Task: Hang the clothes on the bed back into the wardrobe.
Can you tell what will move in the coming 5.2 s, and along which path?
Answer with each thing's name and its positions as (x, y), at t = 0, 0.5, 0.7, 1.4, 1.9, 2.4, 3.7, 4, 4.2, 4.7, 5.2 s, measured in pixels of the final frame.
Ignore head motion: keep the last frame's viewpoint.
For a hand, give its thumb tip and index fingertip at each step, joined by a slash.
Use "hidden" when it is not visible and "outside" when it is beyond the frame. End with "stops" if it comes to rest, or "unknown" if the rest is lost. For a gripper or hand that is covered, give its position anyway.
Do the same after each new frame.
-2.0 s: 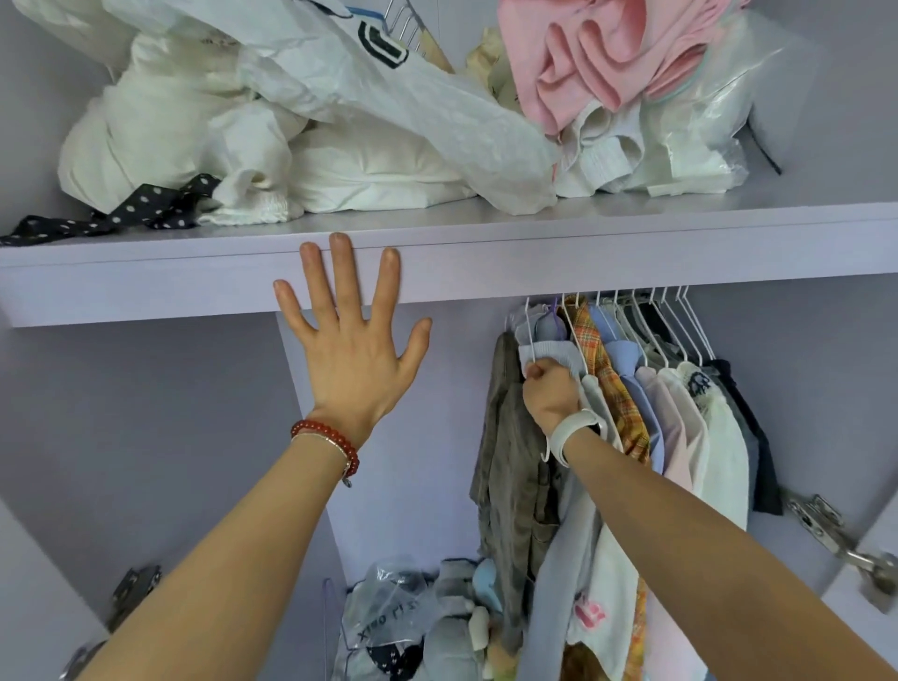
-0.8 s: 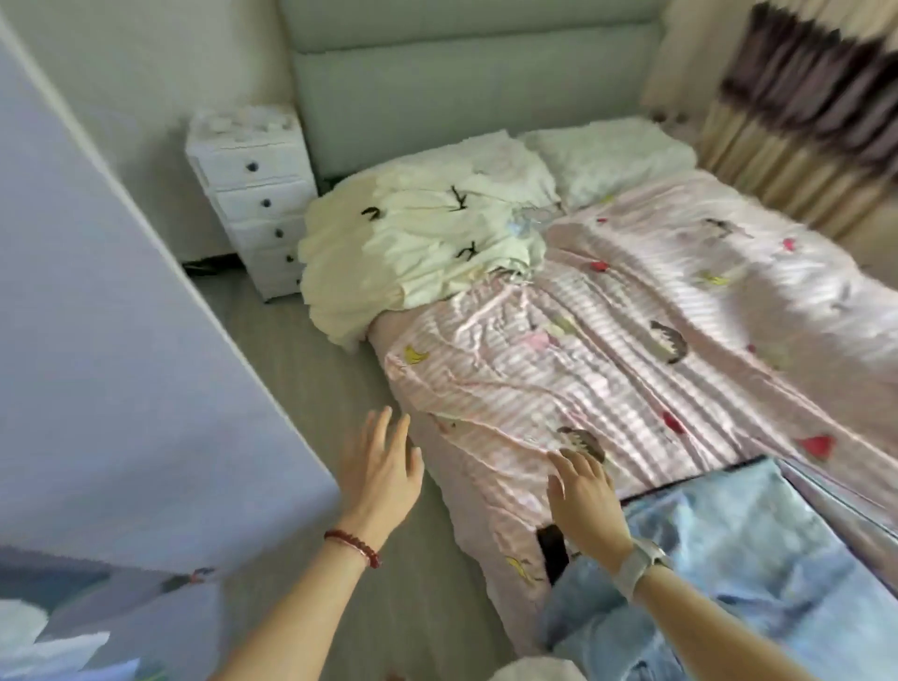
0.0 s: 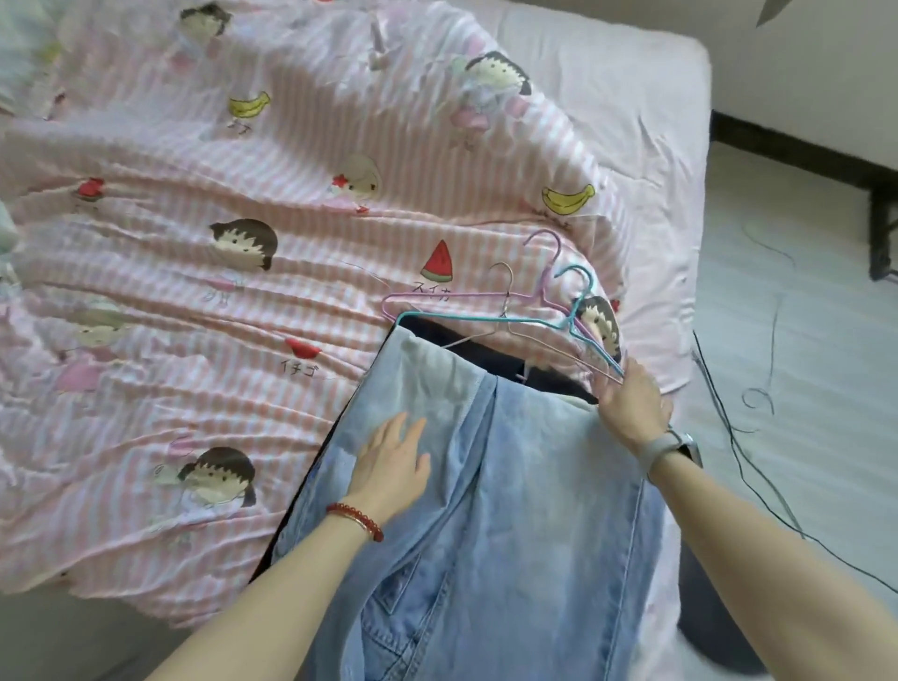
blue jeans on teal hanger: (491, 520) (491, 515) (480, 528) outside outside outside hidden hidden hidden hidden hidden
left hand: (424, 446)/(420, 408) (453, 348)/(445, 294) (416, 367)/(414, 321) unknown
right hand: (608, 382)/(627, 364) (601, 369)/(608, 384) (600, 374)/(604, 388) outside unknown

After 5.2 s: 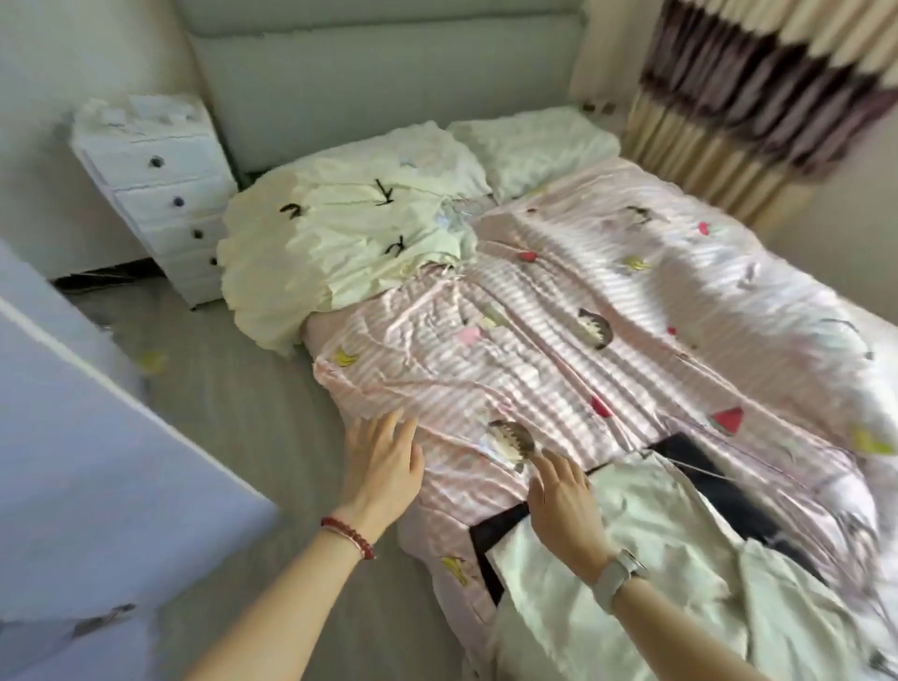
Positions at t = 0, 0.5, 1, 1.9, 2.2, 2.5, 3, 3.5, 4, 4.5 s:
beige trousers on pale wire hanger: (673, 576) (673, 576) (696, 597) (557, 546) (394, 572) (226, 645) (23, 637) outside outside outside
left hand: (411, 454)/(407, 427) (652, 477)/(655, 465) (678, 474)/(686, 438) (398, 394)/(403, 401) (70, 526)/(83, 530) outside outside outside unknown
right hand: (533, 476)/(530, 449) (819, 578)/(824, 562) (819, 560)/(823, 570) (579, 390)/(583, 391) (339, 404)/(334, 398) (80, 429)/(90, 431) outside outside outside outside

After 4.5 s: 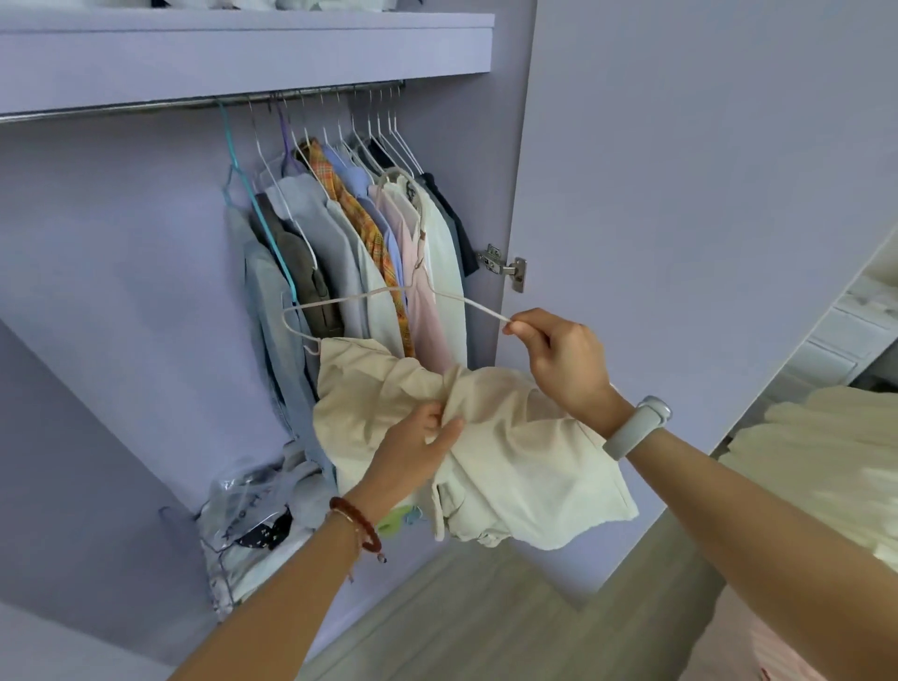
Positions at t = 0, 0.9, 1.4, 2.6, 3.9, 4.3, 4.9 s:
beige trousers on pale wire hanger: (470, 442) (513, 473) (480, 518) (203, 341) hidden hidden hidden
left hand: (460, 415)/(452, 411) (425, 374)/(400, 324) (365, 343)/(381, 348) (30, 149)/outside outside outside unknown
right hand: (514, 319)/(506, 330) (578, 366)/(568, 374) (530, 369)/(510, 365) (229, 217)/(219, 230) outside unknown

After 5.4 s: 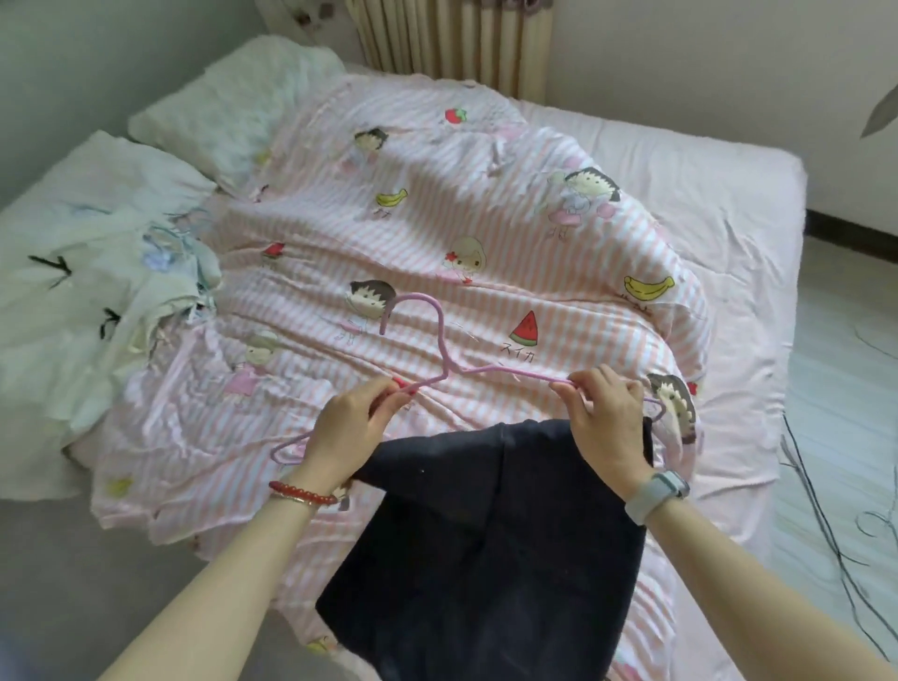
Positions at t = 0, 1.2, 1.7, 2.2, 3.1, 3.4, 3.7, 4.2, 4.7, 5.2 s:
black trousers on pink hanger: (498, 548) outside hidden hidden hidden hidden hidden hidden hidden hidden
cream dress with black bows on hanger: (77, 309) (77, 309) (77, 309) (77, 309) (77, 309) (77, 309) (77, 309) (77, 309) (77, 309) (69, 334)

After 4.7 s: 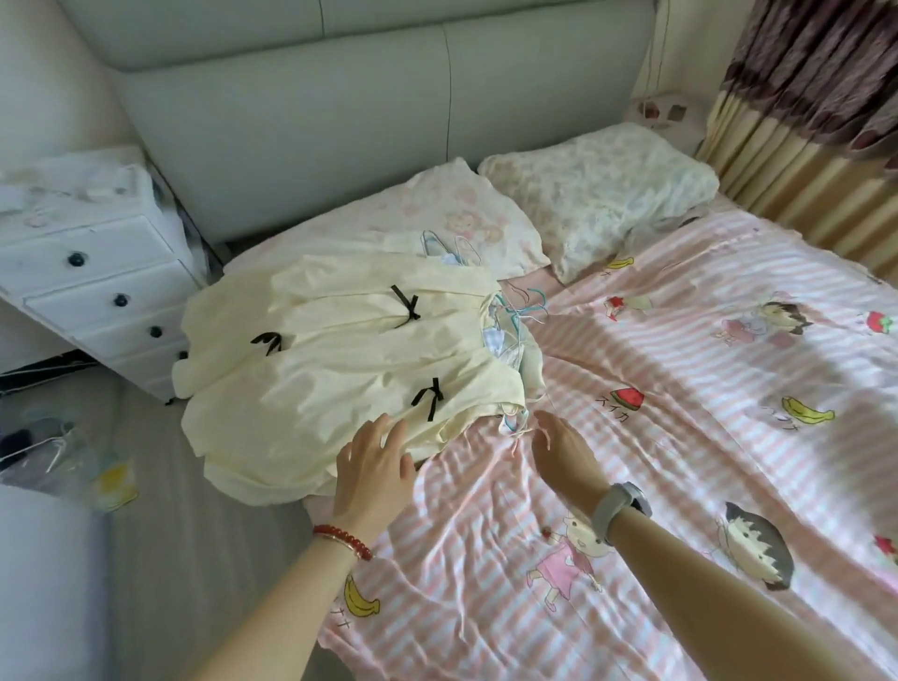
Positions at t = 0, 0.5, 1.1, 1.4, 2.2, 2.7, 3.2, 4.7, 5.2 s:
cream dress with black bows on hanger: (344, 365) (356, 352) (332, 388) (336, 512) outside hidden hidden hidden hidden
left hand: (404, 447)/(402, 412) (432, 438)/(433, 400) (398, 338)/(383, 293) (399, 558)/(393, 581) unknown
right hand: (539, 430)/(536, 410) (507, 361)/(518, 360) (506, 409)/(499, 405) (559, 542)/(554, 546) outside unknown

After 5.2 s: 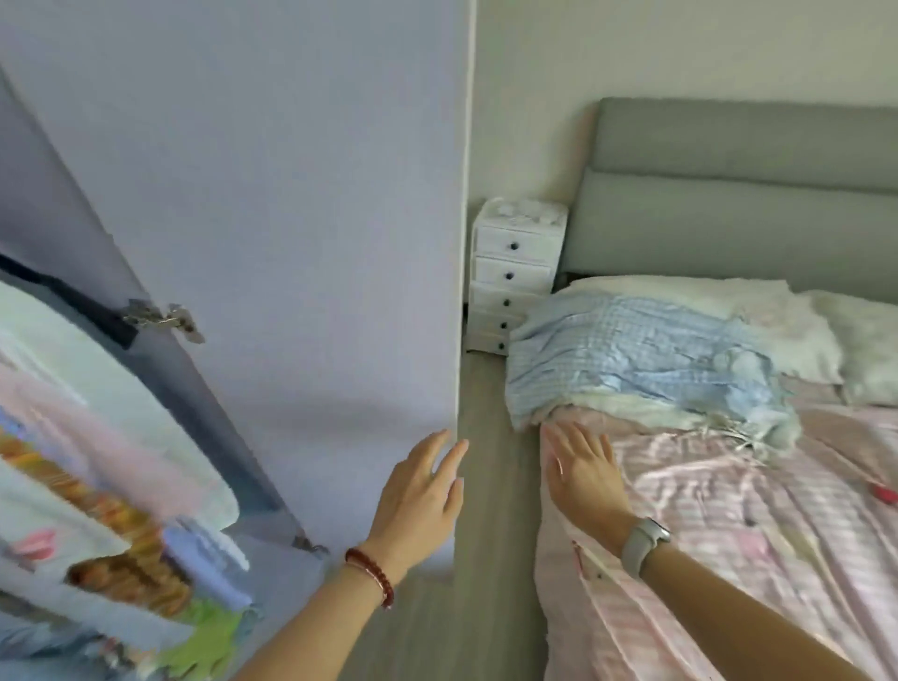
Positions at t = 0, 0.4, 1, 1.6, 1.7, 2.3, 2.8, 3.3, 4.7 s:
blue gingham dress on pink hanger: (638, 351) (638, 351) (638, 351) (651, 339) (657, 334) (665, 394) (599, 461) (349, 632) outside
left hand: (455, 496)/(459, 455) (657, 411)/(659, 389) (671, 370)/(670, 361) (648, 353)/(647, 336) (661, 337)/(663, 313) (697, 335)/(686, 347) (585, 432)/(581, 449) (248, 588)/(235, 630) unknown
right hand: (549, 454)/(544, 424) (784, 458)/(781, 441) (766, 410)/(763, 408) (756, 372)/(754, 367) (758, 364)/(751, 366) (806, 401)/(802, 411) (673, 442)/(670, 439) (388, 531)/(405, 533) outside

